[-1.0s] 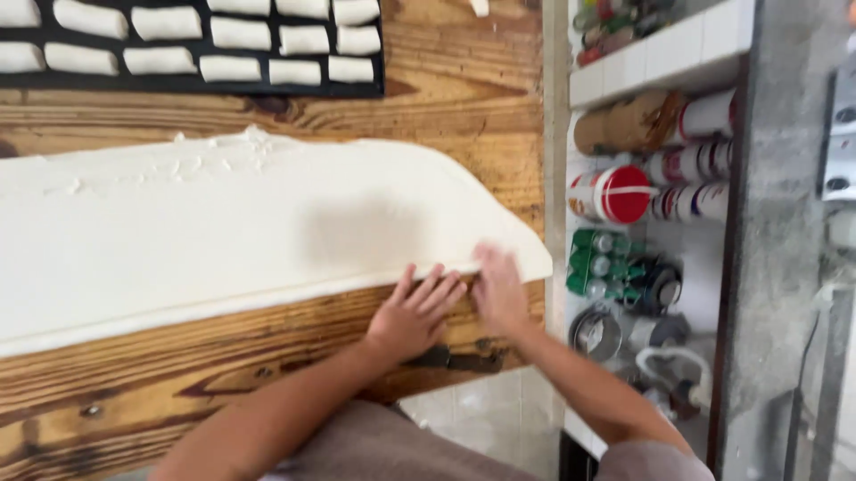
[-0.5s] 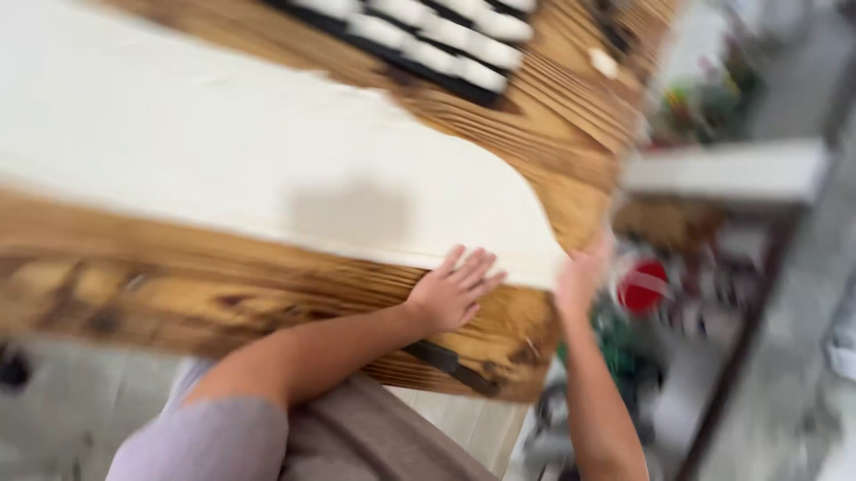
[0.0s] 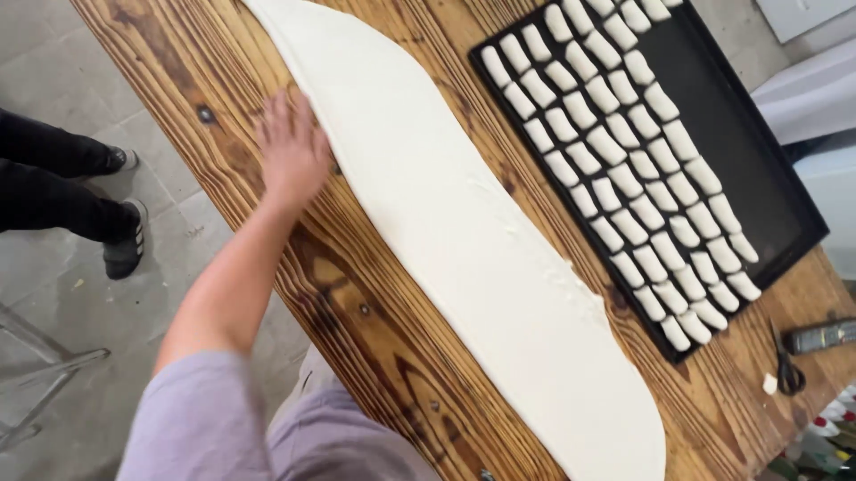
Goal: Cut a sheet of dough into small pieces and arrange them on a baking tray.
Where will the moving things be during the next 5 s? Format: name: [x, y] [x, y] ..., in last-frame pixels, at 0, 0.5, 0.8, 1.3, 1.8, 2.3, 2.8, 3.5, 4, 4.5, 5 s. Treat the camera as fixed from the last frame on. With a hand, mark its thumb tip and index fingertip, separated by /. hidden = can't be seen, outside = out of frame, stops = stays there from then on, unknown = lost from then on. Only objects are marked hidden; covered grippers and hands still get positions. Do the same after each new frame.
black kitchen knife: [488, 452] [474, 315] [330, 42] outside [351, 152] [476, 346] outside outside outside outside outside
left hand: [322, 134]/[296, 97] outside outside outside unknown

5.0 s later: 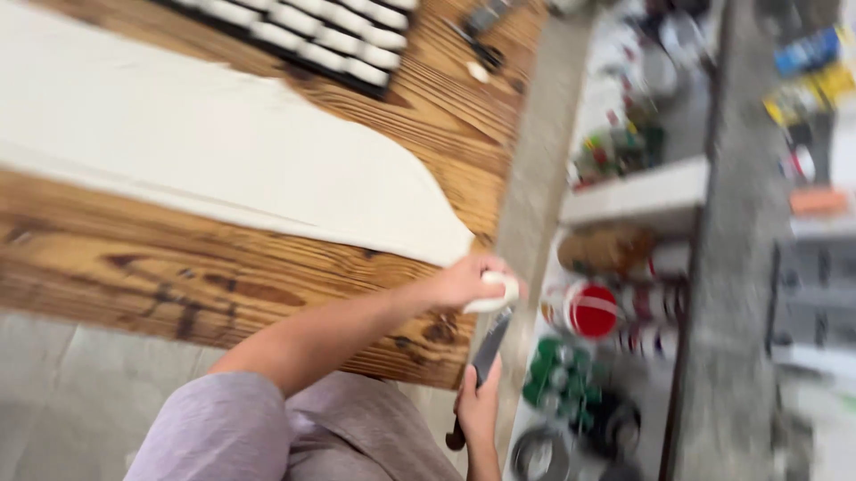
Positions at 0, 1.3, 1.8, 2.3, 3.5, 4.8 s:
black kitchen knife: [486, 355] outside outside outside outside outside
small dough offcut: [492, 290] hidden hidden outside outside hidden
left hand: [503, 295]/[514, 289] outside outside outside outside outside
right hand: [470, 367]/[491, 348] outside outside outside outside outside

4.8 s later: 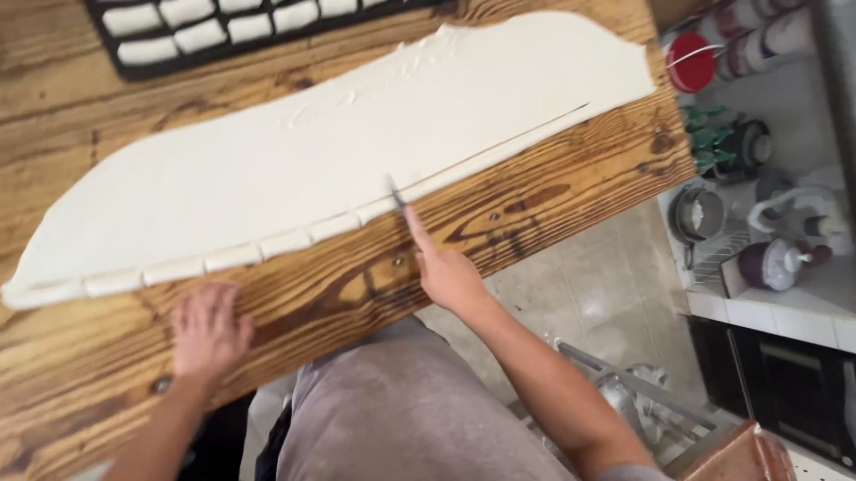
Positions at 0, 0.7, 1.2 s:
black kitchen knife: [400, 202] [503, 165] [586, 152]
left hand: [250, 315]/[238, 284] [481, 225]/[473, 187] [543, 190]/[539, 152]
right hand: [416, 265]/[396, 217] [534, 213]/[511, 172] [607, 187]/[583, 148]

